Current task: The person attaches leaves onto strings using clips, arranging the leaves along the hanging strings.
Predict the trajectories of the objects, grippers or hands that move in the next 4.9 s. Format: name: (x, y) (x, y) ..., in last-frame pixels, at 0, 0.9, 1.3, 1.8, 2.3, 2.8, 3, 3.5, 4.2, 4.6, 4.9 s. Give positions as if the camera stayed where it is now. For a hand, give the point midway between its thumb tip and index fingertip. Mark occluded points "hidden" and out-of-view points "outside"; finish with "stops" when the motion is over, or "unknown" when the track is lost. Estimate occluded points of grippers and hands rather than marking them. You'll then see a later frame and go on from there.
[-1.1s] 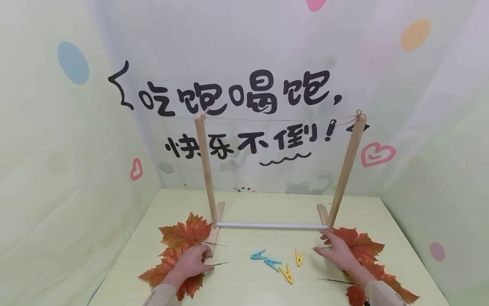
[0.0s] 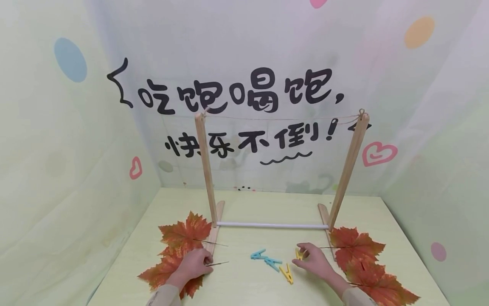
orange-red maple leaf: (171, 275) (172, 273) (171, 273) (168, 271) (168, 267) (182, 257) (187, 249) (199, 234) (213, 216) (219, 197) (223, 183)
blue clothespin: (272, 263) (272, 263) (272, 262) (272, 262) (272, 258) (275, 249) (277, 244) (281, 235) (279, 222) (280, 216) (280, 216)
left hand: (206, 265) (206, 265) (206, 262) (203, 258) (201, 252) (204, 236) (206, 228) (214, 212) (218, 189) (220, 172) (222, 157)
right hand: (286, 252) (268, 261) (266, 264) (267, 263) (267, 259) (269, 250) (272, 244) (275, 236) (275, 222) (276, 217) (275, 217)

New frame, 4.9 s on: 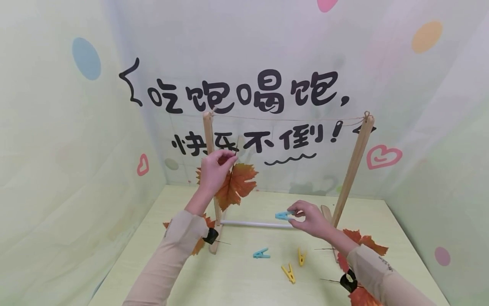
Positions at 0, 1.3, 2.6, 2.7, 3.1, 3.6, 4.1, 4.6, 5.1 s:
orange-red maple leaf: (229, 181) (233, 166) (235, 164) (235, 164) (235, 162) (234, 161) (234, 160) (235, 159) (233, 163)
blue clothespin: (283, 215) (279, 187) (248, 118) (246, 118) (243, 114) (240, 114) (237, 118) stops
left hand: (228, 156) (227, 133) (228, 132) (229, 132) (228, 132) (227, 133) stops
right hand: (279, 216) (275, 186) (246, 117) (245, 116) (241, 114) (238, 111) (234, 116) (235, 113) (243, 124)

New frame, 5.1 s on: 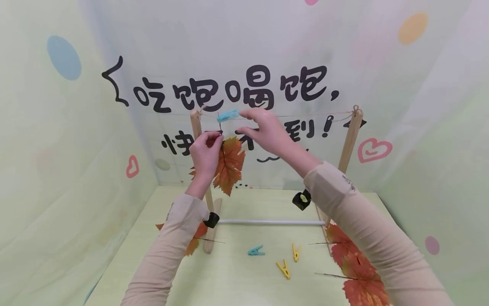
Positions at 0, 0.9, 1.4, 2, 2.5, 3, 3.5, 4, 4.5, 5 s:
orange-red maple leaf: (190, 235) (190, 235) (190, 235) (190, 235) (190, 235) (190, 235) (181, 227) (183, 226) (184, 223) (187, 220)
left hand: (214, 134) (211, 169) (206, 207) (207, 227) (207, 237) (208, 240) (208, 238) (210, 231) (212, 226) (216, 222)
right hand: (231, 122) (270, 165) (281, 196) (289, 227) (288, 243) (289, 248) (287, 250) (286, 251) (283, 249) (282, 247)

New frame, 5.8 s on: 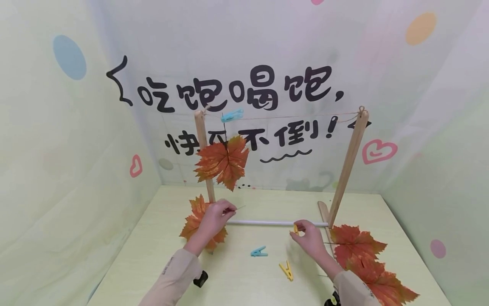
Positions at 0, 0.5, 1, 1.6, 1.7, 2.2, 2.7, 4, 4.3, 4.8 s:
orange-red maple leaf: (202, 223) (218, 216) (235, 212) (242, 206) (243, 205) (248, 195) (258, 190) (264, 169) stops
yellow clothespin: (296, 229) (297, 217) (298, 209) (298, 198) (298, 194) (299, 178) (299, 167) (293, 142) (289, 138) (280, 126)
left hand: (229, 211) (236, 201) (243, 193) (249, 186) (249, 184) (251, 173) (254, 161) (257, 133) (257, 132) (255, 130)
right hand: (284, 228) (286, 215) (288, 206) (288, 192) (289, 189) (291, 174) (293, 163) (289, 139) (283, 134) (277, 123)

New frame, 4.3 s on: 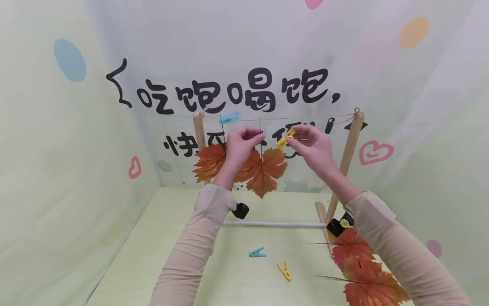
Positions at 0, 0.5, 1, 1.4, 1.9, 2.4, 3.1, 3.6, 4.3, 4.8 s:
orange-red maple leaf: (261, 170) (259, 169) (258, 167) (257, 166) (257, 164) (257, 164) (254, 169) stops
yellow clothespin: (286, 139) (277, 127) (273, 116) (268, 114) (264, 116) stops
left hand: (255, 133) (252, 131) (252, 130) (252, 130) (252, 129) (252, 130) (248, 133) (261, 144) (284, 182) (301, 208)
right hand: (280, 135) (274, 125) (270, 114) (265, 110) (261, 111) (262, 111) (275, 119) (292, 136) (310, 172) (323, 192)

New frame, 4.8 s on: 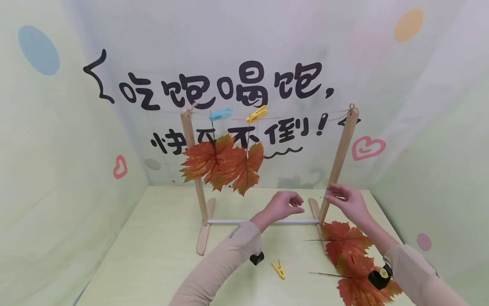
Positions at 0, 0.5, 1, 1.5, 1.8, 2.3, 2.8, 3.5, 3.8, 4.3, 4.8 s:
orange-red maple leaf: (364, 281) (364, 281) (364, 281) (364, 281) (365, 279) (364, 280) (360, 282) (338, 262) (330, 254) (311, 236) (284, 220)
left hand: (295, 207) (304, 230) (315, 255) (309, 265) (309, 270) (307, 269) (309, 254) (307, 220) (300, 208) (286, 192) (271, 181)
right hand: (317, 191) (326, 205) (332, 216) (335, 224) (333, 224) (335, 225) (334, 222) (334, 214) (333, 212) (326, 212) (306, 231)

